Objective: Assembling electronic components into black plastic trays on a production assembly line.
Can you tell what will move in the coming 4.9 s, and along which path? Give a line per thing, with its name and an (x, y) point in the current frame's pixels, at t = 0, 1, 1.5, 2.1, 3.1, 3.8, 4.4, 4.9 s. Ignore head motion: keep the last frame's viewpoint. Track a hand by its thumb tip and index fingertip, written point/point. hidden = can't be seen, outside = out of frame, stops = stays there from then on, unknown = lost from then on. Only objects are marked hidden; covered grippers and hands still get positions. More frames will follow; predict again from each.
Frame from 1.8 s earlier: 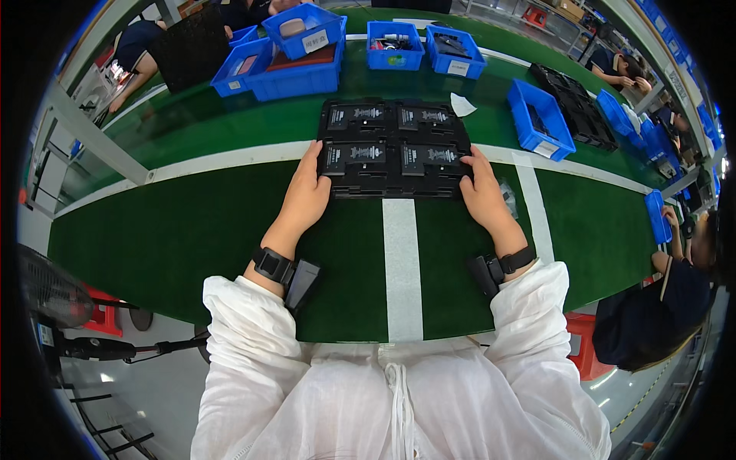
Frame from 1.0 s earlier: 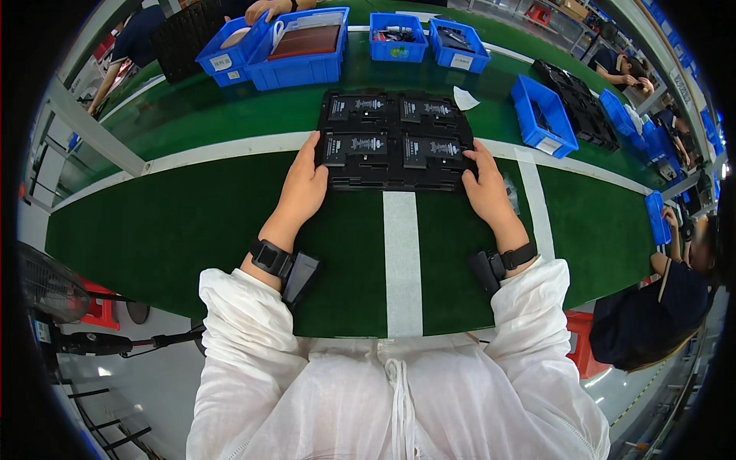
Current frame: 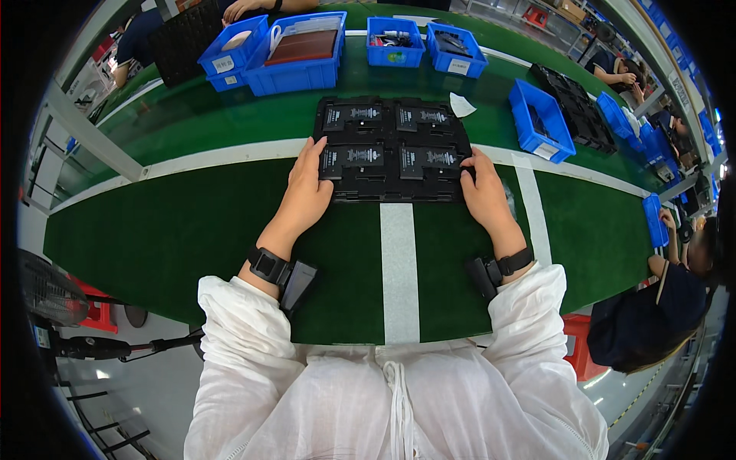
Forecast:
left hand: (321, 180)/(321, 139) (307, 162)/(303, 142) (306, 161)/(304, 150) (314, 163)/(308, 150) (317, 173)/(312, 157) (311, 168)/(308, 152) stops
right hand: (466, 174)/(468, 162) (482, 167)/(482, 153) (488, 178)/(479, 160) unknown

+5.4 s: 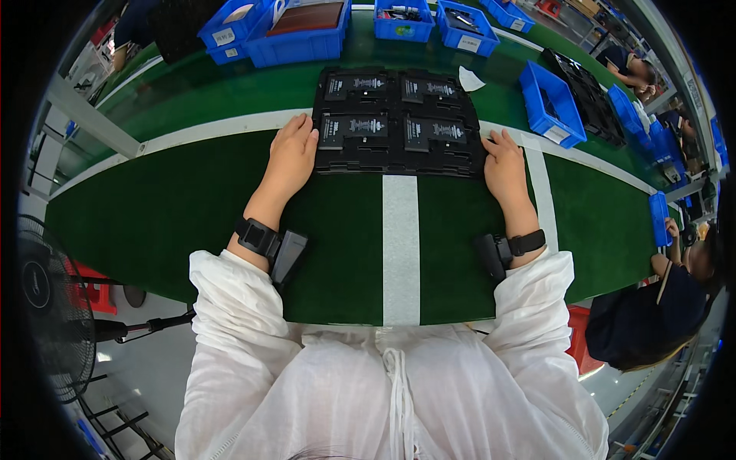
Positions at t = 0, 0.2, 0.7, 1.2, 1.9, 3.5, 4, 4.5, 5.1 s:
right hand: (492, 155)/(482, 140) (495, 153)/(484, 139) (493, 154)/(483, 139) (487, 146)/(488, 130) (479, 147)/(483, 134) stops

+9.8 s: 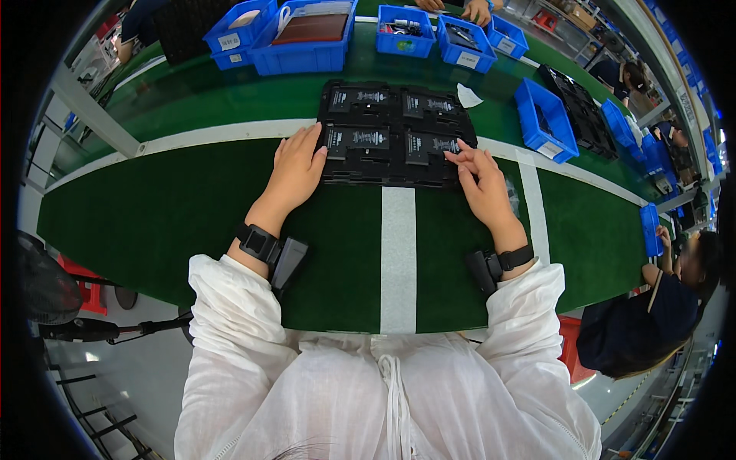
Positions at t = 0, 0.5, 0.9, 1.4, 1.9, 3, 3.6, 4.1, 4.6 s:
right hand: (464, 167)/(460, 157) (467, 165)/(461, 158) (465, 165)/(461, 158) (461, 165)/(460, 160) (461, 167)/(460, 161) (439, 170)/(430, 147) (448, 160)/(441, 135) (434, 168)/(433, 137) (434, 167)/(431, 137)

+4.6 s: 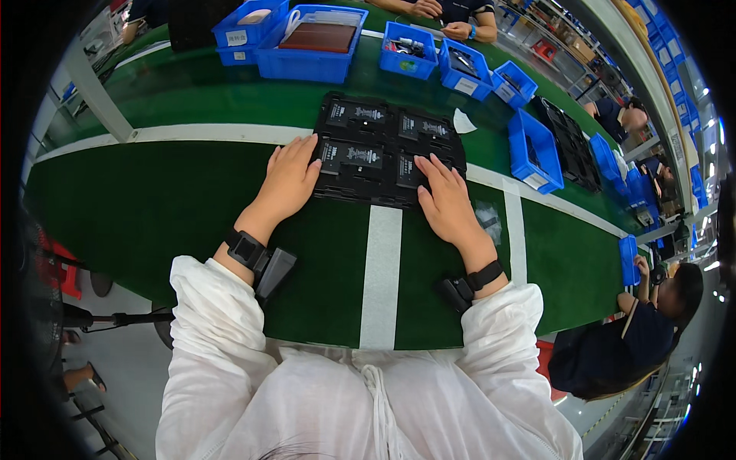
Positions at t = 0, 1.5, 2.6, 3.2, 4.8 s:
left hand: (315, 162)/(314, 136) (315, 162)/(312, 137) (345, 177)/(344, 145) (347, 188)/(340, 148) (347, 183)/(340, 138)
right hand: (423, 189)/(423, 160) (429, 189)/(424, 166) (424, 183)/(430, 153) (423, 185)/(428, 157) (435, 178)/(437, 158)

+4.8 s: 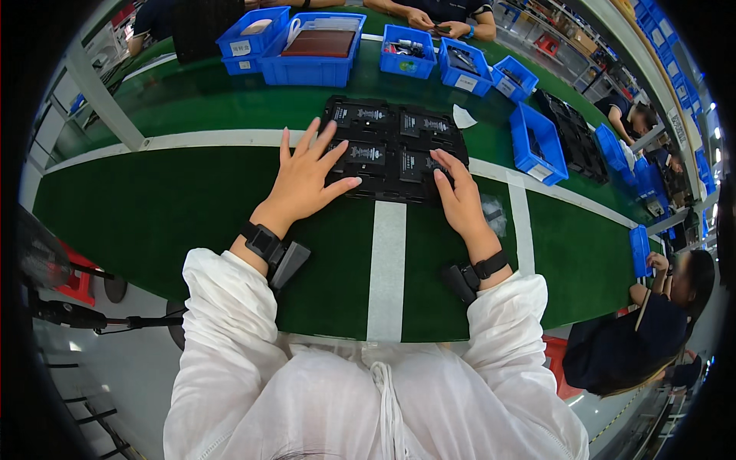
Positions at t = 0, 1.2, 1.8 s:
left hand: (352, 180)/(344, 138) (321, 153)/(311, 136) unknown
right hand: (439, 173)/(440, 153) (466, 176)/(471, 153) (461, 177)/(464, 157)

